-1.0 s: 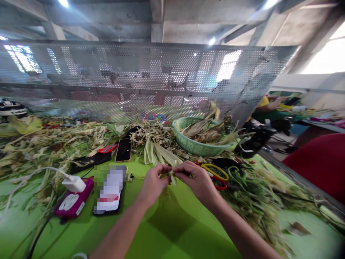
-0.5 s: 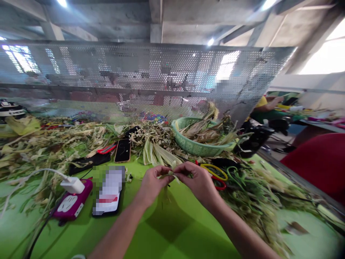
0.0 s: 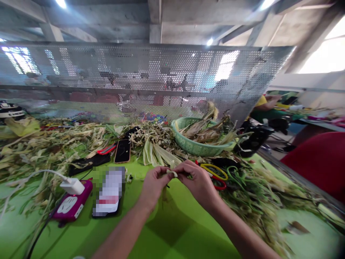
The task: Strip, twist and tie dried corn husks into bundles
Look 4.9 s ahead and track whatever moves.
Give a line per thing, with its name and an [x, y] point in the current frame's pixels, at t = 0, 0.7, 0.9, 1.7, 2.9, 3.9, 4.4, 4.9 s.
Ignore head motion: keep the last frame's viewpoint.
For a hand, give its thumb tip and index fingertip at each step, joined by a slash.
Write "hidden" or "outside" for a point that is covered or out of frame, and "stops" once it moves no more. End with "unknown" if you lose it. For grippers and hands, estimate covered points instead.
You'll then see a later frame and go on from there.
small folded corn husk bundle: [172, 174] [172, 171] [173, 171] [168, 170] [167, 169] [151, 168] [153, 169] [151, 167]
left hand: [176, 173]/[172, 173] [173, 172]/[171, 172] [174, 174]/[173, 172] [170, 169]/[168, 169] [168, 169]/[166, 168] [151, 158]/[148, 157] [155, 161]/[151, 159] [153, 161]/[151, 159]
right hand: [178, 173]/[173, 173] [176, 171]/[176, 171] [178, 170]/[178, 171] [173, 172]/[174, 173] [171, 172]/[172, 172] [171, 183]/[169, 182] [194, 163]/[190, 161] [194, 176]/[194, 177]

